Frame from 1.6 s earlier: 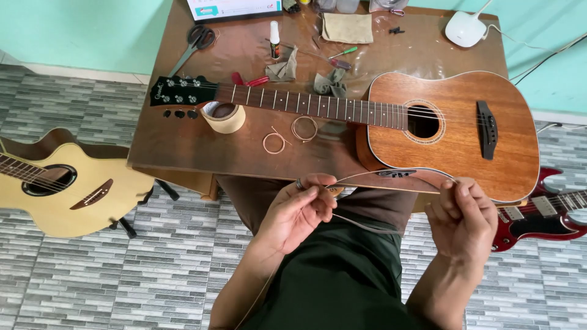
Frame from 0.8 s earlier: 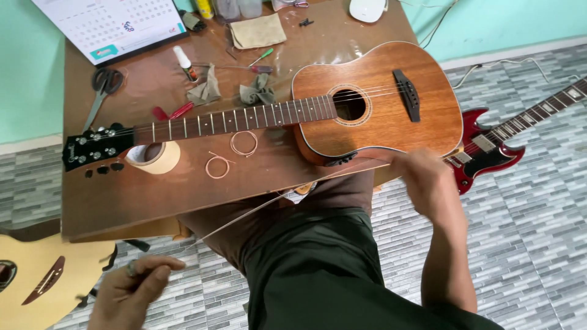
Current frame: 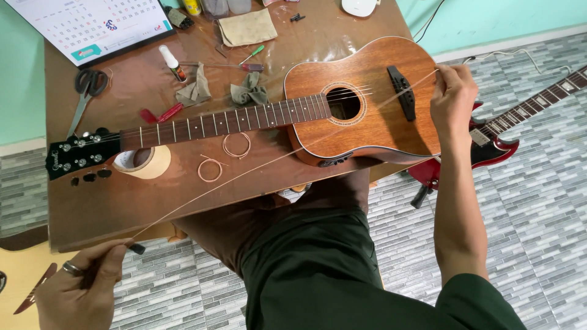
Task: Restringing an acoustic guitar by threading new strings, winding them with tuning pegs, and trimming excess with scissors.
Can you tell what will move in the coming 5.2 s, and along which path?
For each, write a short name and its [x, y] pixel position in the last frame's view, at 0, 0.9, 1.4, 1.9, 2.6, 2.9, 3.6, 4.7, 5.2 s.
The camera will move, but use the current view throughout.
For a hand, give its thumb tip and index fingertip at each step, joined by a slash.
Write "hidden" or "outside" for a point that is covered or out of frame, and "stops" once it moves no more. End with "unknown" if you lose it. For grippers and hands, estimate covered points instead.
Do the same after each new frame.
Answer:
long bronze guitar string: [284, 157] [260, 135] [257, 135] [243, 156] [253, 169] [259, 169] [247, 144] [233, 130] [237, 126]
small black bridge pin: [295, 18] [295, 18] [295, 18] [295, 18] [304, 20] outside [454, 91] [413, 97] [415, 96]
left hand: [120, 249]/[125, 244] [121, 251]/[122, 247] [118, 255]/[120, 251] [112, 250]/[120, 244] [105, 249]/[106, 244] [110, 249]/[117, 246] [90, 227]/[92, 227] [59, 162]/[63, 166] [69, 155]/[66, 161]
right hand: [442, 71]/[438, 63] [419, 71]/[414, 66] [423, 85]/[418, 79] [341, 35]/[339, 33] [314, 23]/[308, 22] [315, 5]/[314, 8] [448, 93]/[449, 88] [423, 103]/[414, 94] [422, 97]/[419, 93]

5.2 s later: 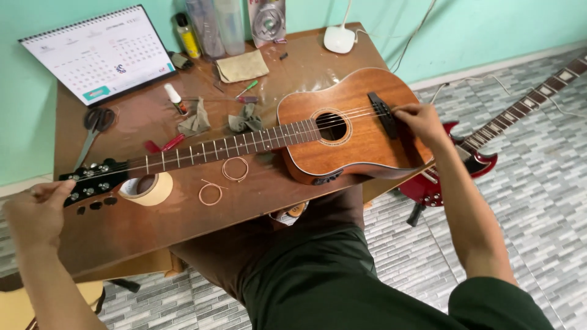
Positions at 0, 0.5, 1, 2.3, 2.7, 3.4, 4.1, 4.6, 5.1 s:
long bronze guitar string: [229, 149] [232, 152] [229, 156] [232, 151] [226, 155] [221, 158] [222, 156] [221, 159] [227, 153]
left hand: [69, 181]/[66, 187] [71, 185]/[67, 195] [30, 198]/[34, 198] [64, 198]/[66, 194] [59, 199]/[62, 195] [52, 208]/[58, 202] [63, 199]/[59, 197] [51, 195]/[53, 194] [60, 204]/[59, 196]
right hand: [396, 114]/[392, 110] [391, 113]/[393, 114] [218, 118]/[213, 115] [69, 190]/[65, 191] [62, 193]/[61, 193] [69, 195]/[65, 197] [67, 189]/[71, 190] [64, 189]/[60, 193] [84, 183]/[83, 183]

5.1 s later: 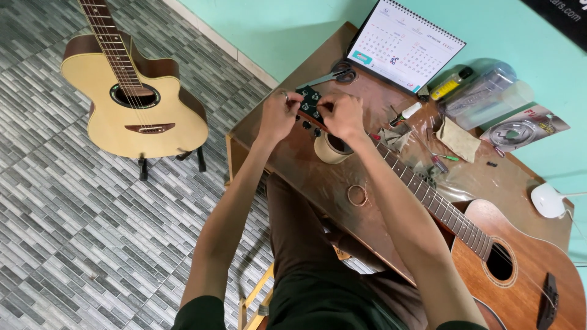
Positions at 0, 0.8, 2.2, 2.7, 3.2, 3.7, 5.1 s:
long bronze guitar string: [427, 195] [429, 194] [429, 194] [429, 195] [429, 194] [429, 194] [379, 202]
left hand: [297, 103]/[302, 98] [303, 107]/[305, 104] [304, 108]/[306, 105] [304, 108]/[306, 105] [305, 102]/[306, 96] [313, 102]/[314, 100] [309, 106]/[308, 102]

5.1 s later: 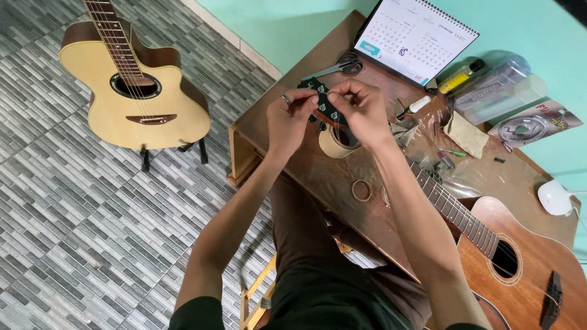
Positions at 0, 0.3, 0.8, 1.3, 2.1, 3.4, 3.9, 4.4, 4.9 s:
long bronze guitar string: [385, 200] [383, 195] [356, 194] [381, 149] [436, 191] [435, 192] [435, 191] [435, 189] [436, 187]
left hand: [315, 99]/[314, 95] [320, 99]/[321, 95] [326, 101]/[329, 99] [322, 103]/[322, 102] [309, 101]/[311, 96] [308, 101]/[310, 97] [310, 101]/[311, 95] [300, 108]/[295, 105] [303, 108]/[299, 104]
right hand: [326, 95]/[326, 95] [330, 96]/[328, 98] [334, 104]/[333, 106] [330, 100]/[332, 101] [324, 101]/[322, 100] [320, 103]/[320, 103] [321, 100]/[319, 102] stops

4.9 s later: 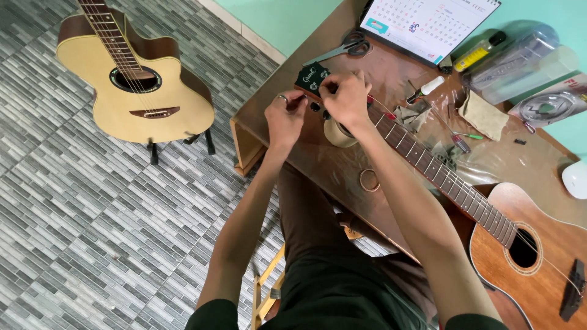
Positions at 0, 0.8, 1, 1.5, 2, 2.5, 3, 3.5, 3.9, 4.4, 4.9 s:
long bronze guitar string: [449, 179] [451, 179] [449, 179] [463, 186] [513, 210] [526, 220] [515, 207] [453, 184] [376, 180] [401, 193] [541, 300]
black-handled scissors: [342, 50] [342, 50] [342, 50] [342, 50] [342, 50] [342, 50] [342, 50] [342, 50] [344, 55] [415, 64] [503, 297]
left hand: [305, 99]/[301, 94] [303, 102]/[308, 103] [305, 103]/[309, 103] [310, 105]/[309, 100] [399, 190]/[401, 182] [421, 240]/[422, 240] [417, 237]/[418, 238] [388, 221]/[386, 223] [361, 183]/[361, 188] [390, 200]/[391, 202] [454, 268]/[454, 267]
right hand: [325, 88]/[319, 89] [337, 89]/[328, 97] [341, 92]/[327, 95] [385, 111]/[384, 111] [395, 195]/[397, 193] [437, 248]/[431, 247] [427, 234]/[423, 240] [405, 97]/[401, 102] [362, 52]/[357, 51] [393, 79]/[408, 79] outside/[469, 278]

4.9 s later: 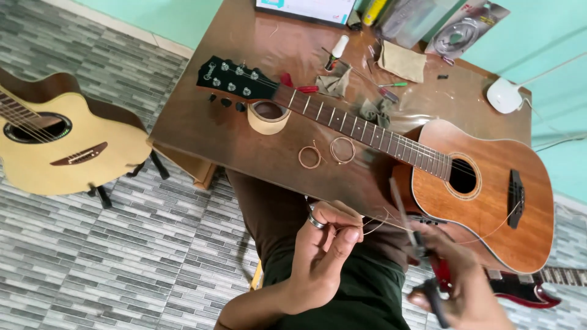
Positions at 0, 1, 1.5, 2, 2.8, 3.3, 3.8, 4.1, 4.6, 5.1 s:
long bronze guitar string: [431, 237] [468, 226] [394, 216] [387, 233] [347, 256] [380, 211] [374, 241] [367, 216] [371, 136] [370, 135]
black-handled scissors: [415, 240] [388, 259] [418, 144] [267, 47] [260, 51] [257, 45] stops
left hand: [352, 232]/[357, 230] [378, 251]/[380, 248] [364, 235]/[365, 233] [323, 230]/[324, 229] [275, 223]/[278, 222] [247, 147]/[245, 148] [240, 131]/[243, 131] [239, 120]/[238, 124] [196, 82]/[201, 74] [206, 83]/[211, 77]
right hand: [404, 300]/[398, 227] [376, 293]/[403, 253] [395, 166]/[424, 178] [277, 56]/[286, 57] [277, 58]/[278, 56] [254, 165]/[233, 143] [249, 151]/[242, 148] [251, 130]/[236, 118] [231, 75]/[226, 80] [228, 79]/[223, 87]

